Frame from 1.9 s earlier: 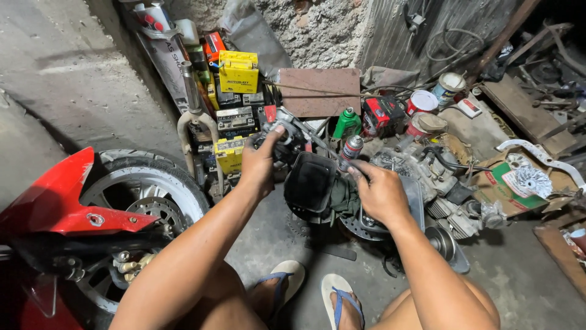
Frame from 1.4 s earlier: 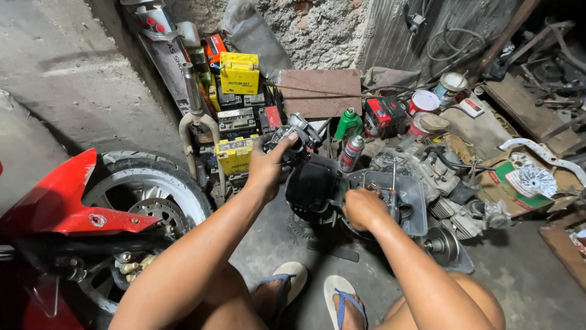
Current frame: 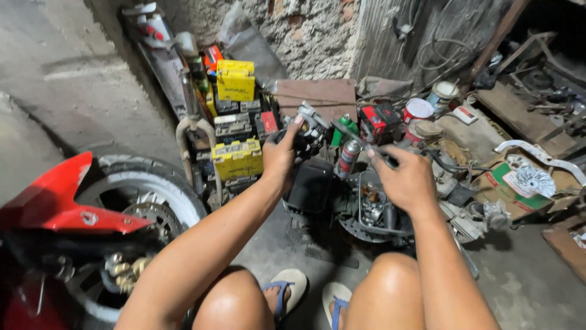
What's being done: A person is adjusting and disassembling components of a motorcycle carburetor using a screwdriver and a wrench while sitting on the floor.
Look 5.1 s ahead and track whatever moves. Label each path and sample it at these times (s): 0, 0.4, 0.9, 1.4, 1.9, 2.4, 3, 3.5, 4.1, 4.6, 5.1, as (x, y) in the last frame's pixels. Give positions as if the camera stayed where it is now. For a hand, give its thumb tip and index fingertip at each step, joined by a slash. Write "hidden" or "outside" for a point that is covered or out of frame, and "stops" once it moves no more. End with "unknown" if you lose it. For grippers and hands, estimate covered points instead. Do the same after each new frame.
small dark cleaning brush: (359, 141) (343, 145) (333, 142) (330, 136) (332, 139) (335, 143) (340, 146) (333, 145) (343, 141) (336, 140) (336, 141)
left hand: (299, 119)/(289, 132) (286, 120)/(281, 134) (283, 123)/(285, 134) (281, 120)/(284, 132) (288, 122)/(288, 132) (296, 125)/(292, 134) (300, 126)/(295, 134) (289, 125)/(287, 135) (295, 126)/(290, 133) (300, 129)/(286, 133) (308, 131)/(291, 132)
right hand: (373, 158)/(374, 154) (356, 160)/(357, 158) (346, 156)/(346, 153) (347, 149)/(345, 149) (343, 151)/(341, 153) (343, 154)/(342, 154) (347, 155)/(344, 155) (346, 158)/(344, 155) (350, 151)/(348, 153) (346, 152)/(346, 152) (345, 153)/(344, 151)

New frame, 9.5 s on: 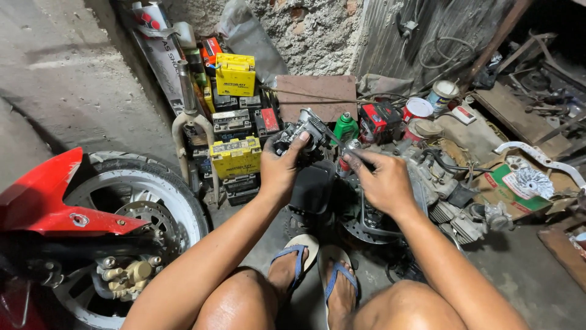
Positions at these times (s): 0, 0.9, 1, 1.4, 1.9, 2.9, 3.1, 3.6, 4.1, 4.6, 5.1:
left hand: (306, 133)/(290, 134) (294, 129)/(283, 131) (297, 130)/(286, 132) (296, 129)/(283, 131) (295, 130)/(284, 133) (293, 129)/(282, 133) (291, 126)/(282, 131) (294, 125)/(286, 130) stops

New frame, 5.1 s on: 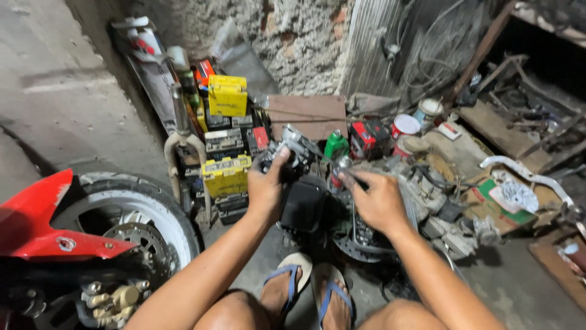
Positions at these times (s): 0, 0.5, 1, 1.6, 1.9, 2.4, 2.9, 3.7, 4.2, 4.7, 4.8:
metal carburetor: (287, 153) (287, 153) (287, 154) (287, 154) (297, 159) stops
left hand: (285, 151)/(272, 152) (301, 160)/(270, 149) (315, 171)/(276, 148) (314, 171)/(276, 147) (320, 180)/(282, 145) (317, 186)/(284, 142) (318, 189)/(288, 144) (319, 190)/(290, 144) (317, 193)/(288, 144) stops

